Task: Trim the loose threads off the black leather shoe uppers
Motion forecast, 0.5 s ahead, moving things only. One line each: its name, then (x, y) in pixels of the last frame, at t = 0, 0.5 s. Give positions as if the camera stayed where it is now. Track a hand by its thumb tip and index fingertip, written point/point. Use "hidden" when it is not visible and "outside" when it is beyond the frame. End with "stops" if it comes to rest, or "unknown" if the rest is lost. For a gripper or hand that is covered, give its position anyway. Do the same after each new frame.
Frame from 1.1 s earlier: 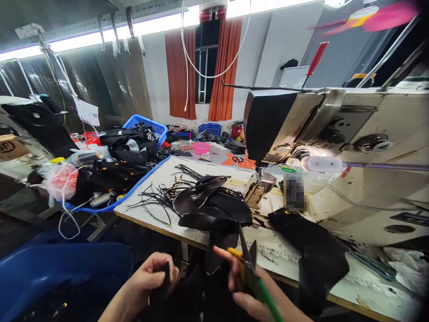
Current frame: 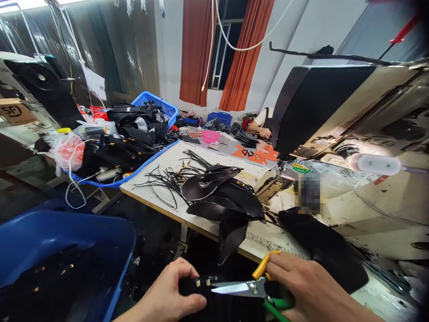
scissors with green and yellow handles: (255, 288) (253, 301)
black leather shoe upper: (208, 295) (209, 307)
left hand: (200, 304)/(196, 289) outside/(197, 303)
right hand: (276, 297)/(273, 295) outside/(273, 306)

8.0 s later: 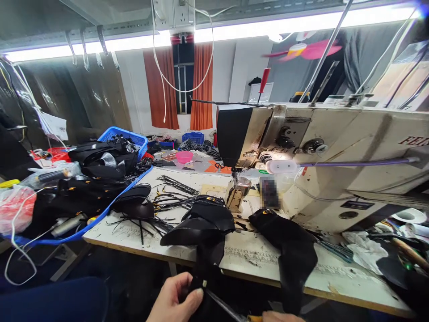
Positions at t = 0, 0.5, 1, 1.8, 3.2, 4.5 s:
scissors with green and yellow handles: hidden hidden (241, 272) (240, 315) outside outside
black leather shoe upper: (204, 282) (206, 289) (196, 295) outside outside outside
left hand: (205, 287)/(200, 299) (209, 296)/(203, 307) (186, 294)/(189, 299) outside/(193, 317) outside outside

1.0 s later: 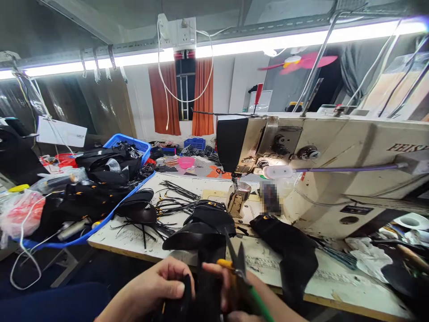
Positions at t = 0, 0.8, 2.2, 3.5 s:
scissors with green and yellow handles: (241, 276) (242, 321) outside outside
black leather shoe upper: (198, 297) outside outside outside
left hand: (189, 294)/(191, 302) outside outside outside
right hand: outside/(217, 301) outside outside outside

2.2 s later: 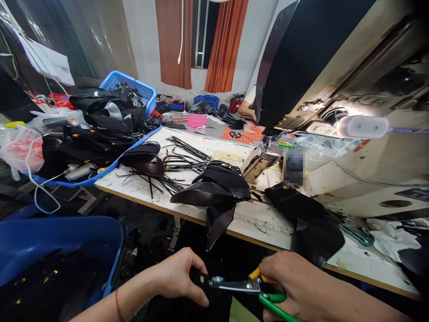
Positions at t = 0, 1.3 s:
left hand: (209, 313)/(206, 289) (208, 318)/(204, 278)
right hand: (265, 321)/(273, 296) (256, 296)/(256, 285)

